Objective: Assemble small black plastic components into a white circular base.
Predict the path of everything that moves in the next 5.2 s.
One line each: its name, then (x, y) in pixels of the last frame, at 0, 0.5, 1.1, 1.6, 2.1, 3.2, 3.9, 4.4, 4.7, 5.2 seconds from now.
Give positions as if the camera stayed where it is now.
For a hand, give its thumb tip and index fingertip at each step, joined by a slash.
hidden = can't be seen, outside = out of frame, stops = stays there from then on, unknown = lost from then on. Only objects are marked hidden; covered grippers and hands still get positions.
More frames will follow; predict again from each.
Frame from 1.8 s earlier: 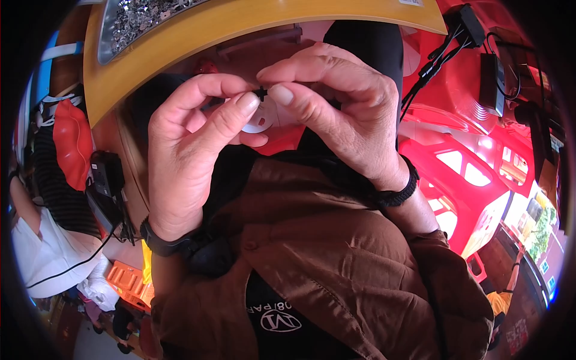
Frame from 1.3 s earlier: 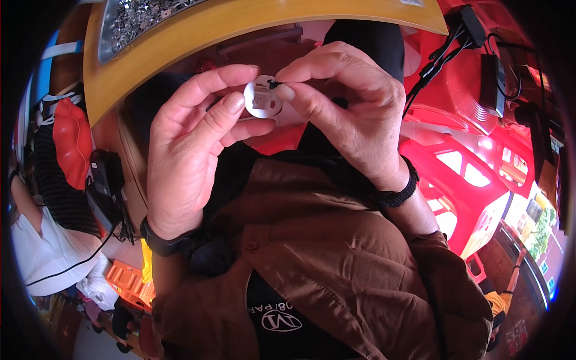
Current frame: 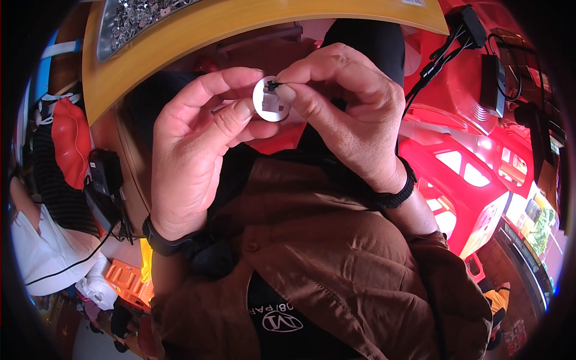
white circular plastic base: (272, 99) (246, 91) (300, 38) (310, 44) (303, 58) (291, 69) (299, 54) (303, 64) (304, 66) (306, 68)
small black plastic component: (272, 86) (313, 67) (348, 26) (344, 38) (329, 47) (319, 50) (320, 53) (310, 52) (308, 54) (306, 57)
left hand: (242, 99)/(254, 71) (214, 88)/(232, 67) (283, 27)/(292, 15) (334, 38)/(327, 34) (319, 37)/(322, 40) (302, 44)/(309, 48) (279, 55)/(285, 24) (275, 63)/(280, 35) (281, 66)/(283, 38) (287, 67)/(289, 43)
right hand: (287, 88)/(288, 76) (327, 74)/(327, 63) (350, 37)/(378, 30) (352, 45)/(388, 52) (347, 48)/(357, 27) (330, 60)/(346, 42) (334, 56)/(341, 45) (327, 60)/(340, 46) (329, 63)/(336, 47) (328, 64)/(333, 51)

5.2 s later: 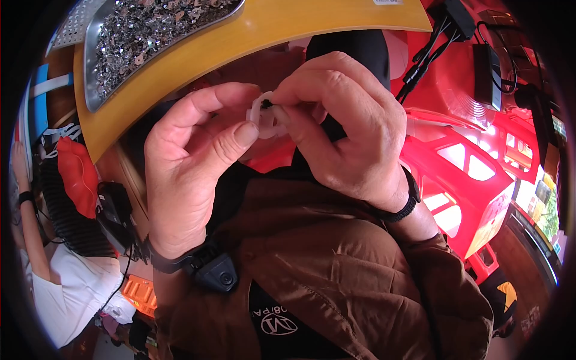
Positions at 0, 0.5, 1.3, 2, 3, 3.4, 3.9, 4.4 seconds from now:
white circular plastic base: (268, 115) (268, 116) (271, 141) (261, 129) (264, 135) (265, 137) (261, 111) (266, 119)
small black plastic component: (266, 103) (267, 106) (273, 118) (261, 105) (265, 114) (265, 119) (272, 107) (266, 109)
left hand: (247, 122)/(250, 88) (244, 123)/(250, 91) (248, 119)/(268, 107) (243, 112)/(252, 99) (244, 117)/(260, 108) (239, 119)/(261, 107) (235, 115)/(245, 79) (242, 120)/(255, 92)
right hand: (292, 103)/(289, 95) (290, 101)/(287, 93) (286, 117)/(292, 105) (277, 112)/(277, 97) (278, 115)/(283, 102) (282, 116)/(285, 105) (290, 103)/(290, 94) (285, 107)/(288, 99)

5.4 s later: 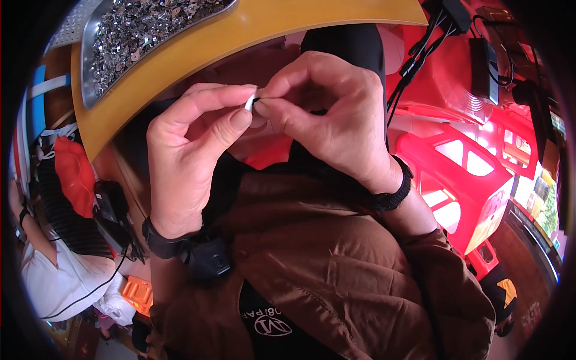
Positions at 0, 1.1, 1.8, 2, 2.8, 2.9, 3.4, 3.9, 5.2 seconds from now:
white circular plastic base: (255, 105) (256, 104) (179, 95) (146, 115) (147, 195) (141, 197) (144, 201) (141, 199) (148, 171)
left hand: (246, 116)/(250, 92) (241, 122)/(237, 90) (150, 108)/(171, 77) (119, 128)/(135, 97) (135, 205)/(137, 184) (134, 209)/(135, 191) (136, 211)/(138, 204) (132, 210)/(133, 199) (133, 180)/(137, 159)
right hand: (266, 102)/(272, 93) (259, 103)/(260, 88) (309, 74)/(297, 65) (335, 61)/(323, 49) unknown

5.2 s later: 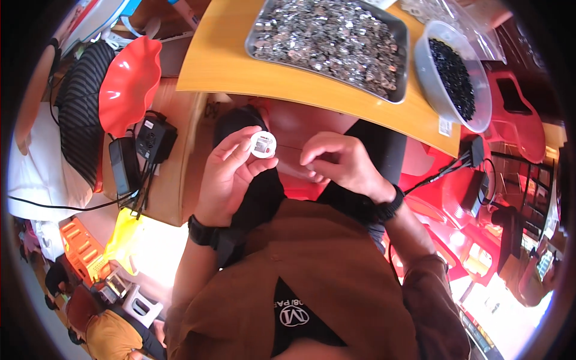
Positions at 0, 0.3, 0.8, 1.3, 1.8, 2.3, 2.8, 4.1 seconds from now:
white circular plastic base: (263, 145) (333, 155) (407, 160) (381, 179) (381, 182) (378, 169) (372, 167) (369, 170)
small black plastic component: hidden (377, 157) (420, 164) (407, 168) (395, 174) (385, 158) stops
left hand: (242, 141)/(256, 128) (315, 146)/(329, 136) (401, 145)/(408, 140) (390, 163)/(385, 158) (391, 169)/(386, 162) (383, 154)/(381, 149) (378, 150)/(374, 145) (380, 151)/(375, 154)
right hand: (315, 164)/(307, 161) (382, 164)/(381, 158) (421, 170)/(428, 160) (410, 178)/(418, 177) (398, 180)/(412, 186) (391, 171)/(405, 166) (383, 164)/(395, 161) (387, 163)/(390, 157)

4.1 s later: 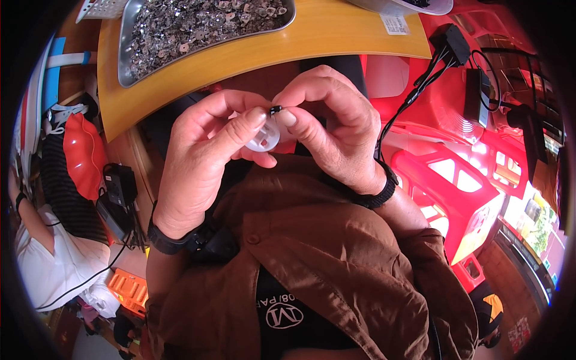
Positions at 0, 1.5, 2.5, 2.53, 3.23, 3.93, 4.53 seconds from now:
white circular plastic base: (263, 134) (258, 129) (251, 126) (251, 124) (256, 120) (263, 125) (257, 123)
small black plastic component: (275, 110) (268, 106) (262, 105) (262, 105) (263, 115) (264, 117) (275, 112)
left hand: (256, 106)/(269, 107) (256, 109)/(264, 100) (244, 103)/(255, 97) (241, 102)/(255, 94) (236, 116)/(242, 99) (249, 127)/(251, 109) (232, 114)/(244, 104)
right hand: (280, 113)/(284, 102) (281, 113)/(285, 101) (276, 112)/(280, 101) (277, 111)/(280, 101) (282, 118)/(284, 111) (285, 120)/(283, 113) (291, 118)/(294, 109)

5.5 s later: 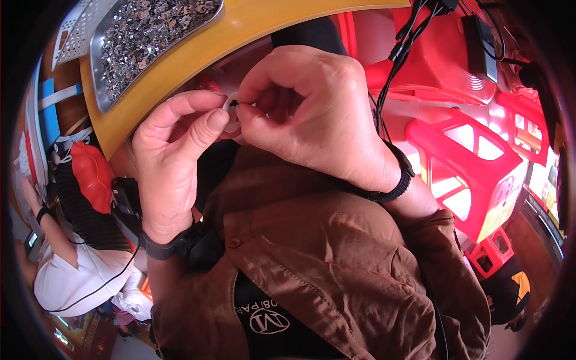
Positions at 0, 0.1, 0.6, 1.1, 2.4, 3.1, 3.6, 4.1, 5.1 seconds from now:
white circular plastic base: (232, 115) (233, 114) (233, 110) (233, 103) (235, 111) (229, 120) (230, 118) (229, 122) (233, 124)
small black plastic component: (234, 103) (235, 101) (237, 99) (241, 92) (245, 83) (231, 99) (227, 95) (227, 95) (233, 97)
left hand: (218, 113)/(217, 95) (221, 113)/(219, 95) (205, 106)/(219, 91) (207, 99)/(220, 85) (211, 98)/(225, 81) (215, 104)/(226, 89) (207, 101)/(225, 85) (211, 103)/(226, 92) (216, 102)/(230, 95)
right hand: (247, 105)/(254, 96) (248, 104)/(253, 94) (254, 106)/(259, 104) (258, 93)/(264, 90) (263, 89)/(263, 83) (248, 106)/(251, 87) (243, 99)/(239, 84) (242, 103)/(240, 86) (242, 95)/(241, 86)

